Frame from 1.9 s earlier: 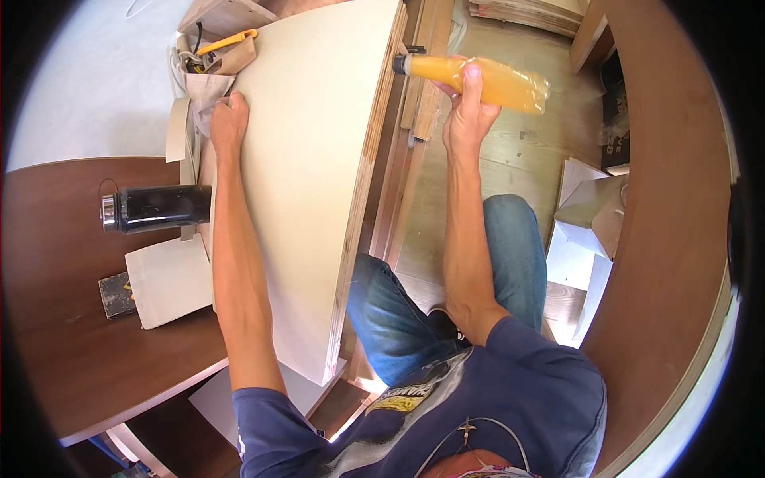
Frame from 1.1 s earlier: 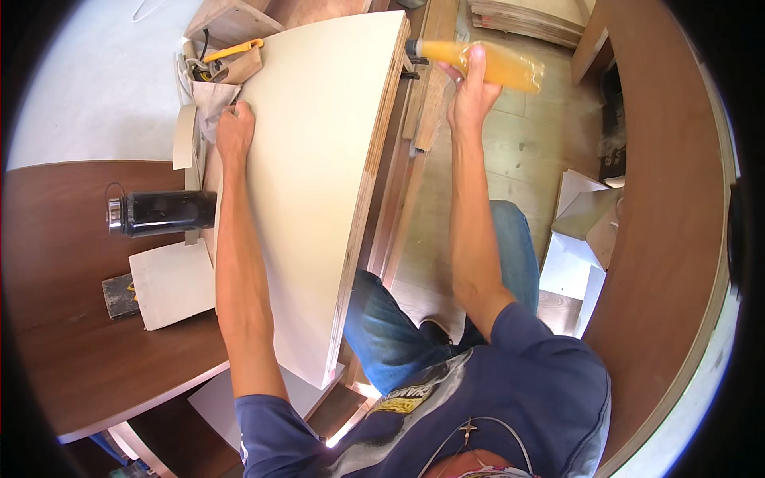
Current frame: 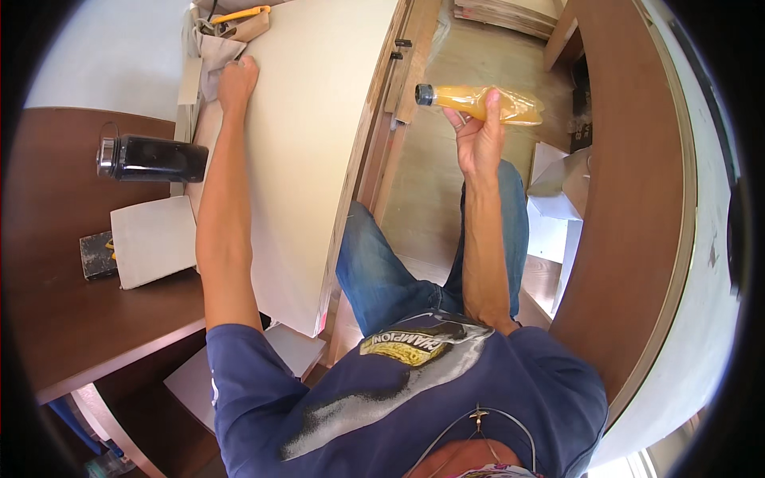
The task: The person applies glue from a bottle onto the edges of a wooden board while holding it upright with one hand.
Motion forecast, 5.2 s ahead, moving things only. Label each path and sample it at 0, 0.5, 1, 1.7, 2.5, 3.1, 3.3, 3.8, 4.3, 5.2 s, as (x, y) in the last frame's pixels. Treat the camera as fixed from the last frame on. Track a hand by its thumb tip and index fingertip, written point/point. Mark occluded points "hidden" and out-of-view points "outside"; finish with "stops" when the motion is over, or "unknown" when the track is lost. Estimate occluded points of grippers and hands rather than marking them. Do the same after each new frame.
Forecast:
plastic bottle of amber glue with black cap: (484, 103) (460, 124) (443, 149) (449, 122) (474, 114) (452, 113) (442, 156) (451, 135) (453, 116) (445, 137)
right hand: (497, 94)/(482, 88) (468, 113)/(455, 106) (441, 133)/(438, 122) (445, 112)/(444, 101) (481, 104)/(467, 99) (456, 103)/(448, 97) (441, 138)/(438, 129) (446, 123)/(444, 115) (448, 113)/(447, 104) (441, 125)/(437, 120)

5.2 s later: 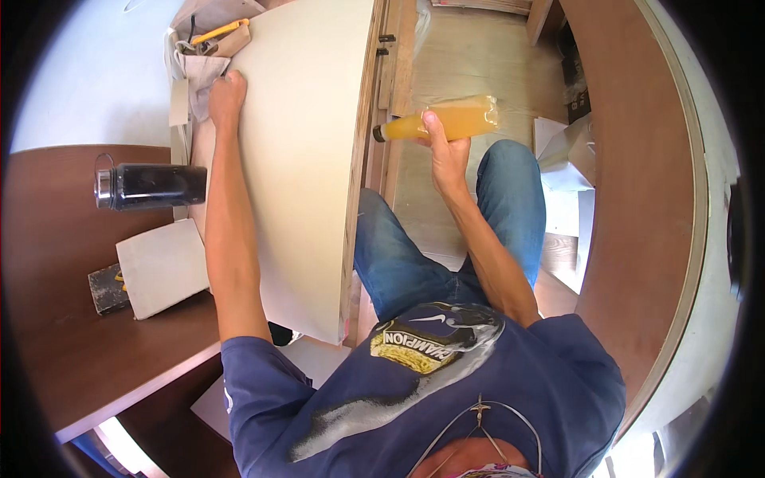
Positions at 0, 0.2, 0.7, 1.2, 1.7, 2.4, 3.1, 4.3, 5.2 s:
plastic bottle of amber glue with black cap: (442, 121) (467, 109) (450, 115) (442, 152) (449, 139) (446, 123) (447, 111) (452, 143) (444, 168)
right hand: (437, 108)/(431, 105) (466, 99)/(454, 99) (460, 103)/(445, 99) (441, 139)/(437, 122) (440, 134)/(439, 114) (438, 108)/(432, 93) (432, 103)/(427, 92) (454, 132)/(444, 122) (442, 151)/(441, 138)

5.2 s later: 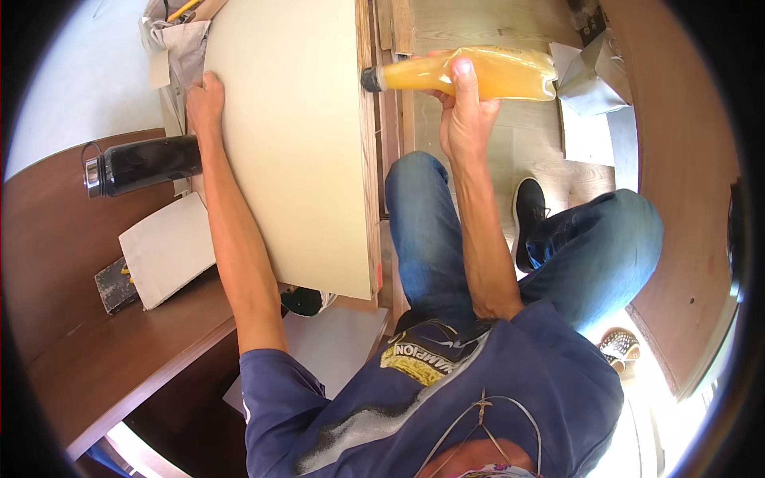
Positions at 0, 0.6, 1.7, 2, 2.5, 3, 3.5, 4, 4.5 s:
plastic bottle of amber glue with black cap: (466, 74) (472, 87) (471, 44) (462, 50) (478, 84) (467, 35) (475, 61) (470, 47) (473, 50)
right hand: (459, 52)/(455, 43) (456, 69)/(448, 58) (480, 33)/(462, 29) (471, 39)/(452, 34) (450, 65)/(454, 49) (446, 30)/(443, 22) (458, 42)/(450, 35) (452, 31)/(446, 26) (486, 38)/(465, 33)

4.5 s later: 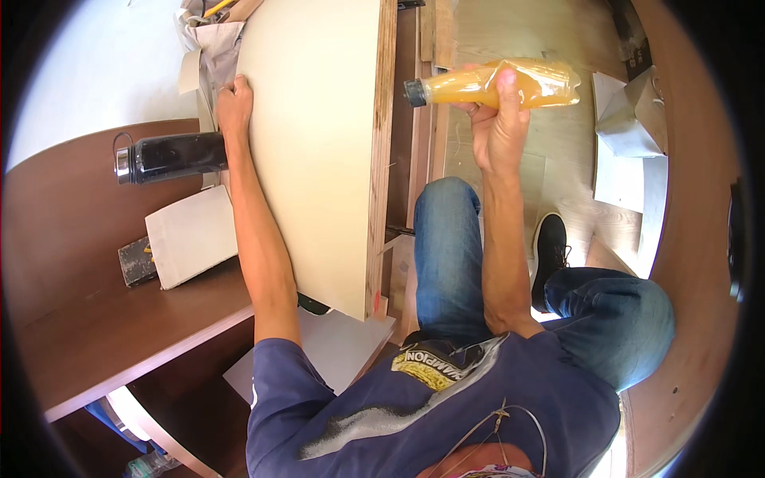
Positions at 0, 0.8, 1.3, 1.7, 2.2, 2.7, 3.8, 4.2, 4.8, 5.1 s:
plastic bottle of amber glue with black cap: (497, 85) (492, 139) (491, 101) (493, 109) (547, 118) (551, 115) (679, 49) (612, 33) (495, 93) (466, 115)
left hand: (240, 75)/(236, 85) (241, 75)/(235, 86) (239, 76)/(233, 87) (241, 75)/(236, 86) (259, 74)/(260, 66) (377, 165)/(379, 151) (213, 98)/(205, 92) (247, 85)/(237, 83) (240, 89)/(231, 88) (237, 90)/(228, 89)
right hand: (511, 73)/(491, 64) (472, 122)/(476, 104) (468, 96)/(470, 82) (474, 101)/(475, 86) (569, 112)/(549, 97) (577, 113)/(557, 96) unknown

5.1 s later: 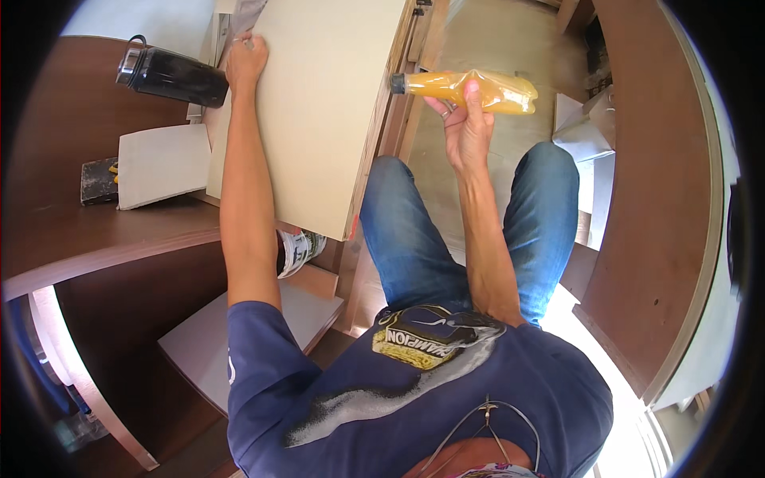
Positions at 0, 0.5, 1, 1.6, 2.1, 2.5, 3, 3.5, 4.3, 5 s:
plastic bottle of amber glue with black cap: (470, 90) (473, 90) (467, 103) (465, 92) (474, 78) (465, 102) (474, 79) (462, 107) (464, 112) (468, 74)
right hand: (475, 83)/(462, 73) (461, 86)/(467, 69) (457, 92)/(456, 72) (458, 77)/(458, 61) (454, 78)/(462, 58) (454, 89)/(460, 71) (457, 77)/(463, 60) (456, 96)/(453, 80) (462, 100)/(456, 87) (462, 68)/(457, 59)

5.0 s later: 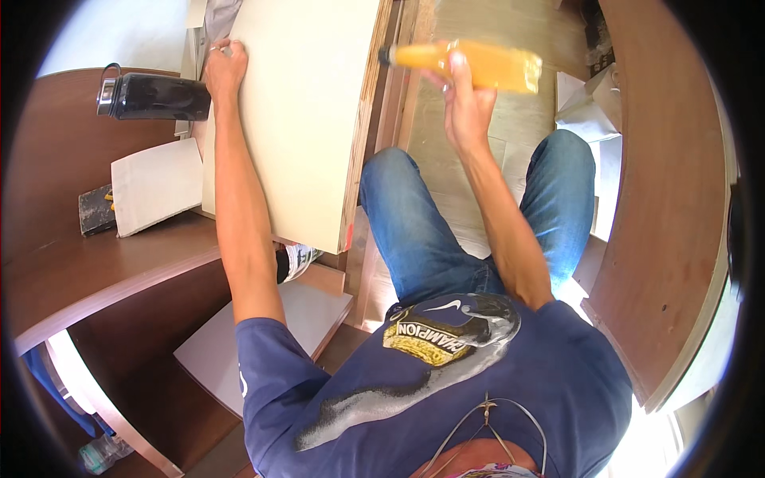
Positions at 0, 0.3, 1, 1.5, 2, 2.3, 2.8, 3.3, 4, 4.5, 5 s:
plastic bottle of amber glue with black cap: (466, 63) (472, 51) (461, 102) (463, 119) (455, 140) (461, 118) (462, 115) (460, 97) (466, 101) (456, 145) (461, 114)
right hand: (459, 58)/(453, 46) (462, 52)/(456, 39) (469, 95)/(454, 83) (450, 117)/(456, 91) (439, 129)/(452, 98) (443, 115)/(453, 88) (450, 102)/(448, 75) (466, 89)/(455, 82) (447, 106)/(455, 83) (440, 128)/(449, 101) (445, 116)/(450, 93)

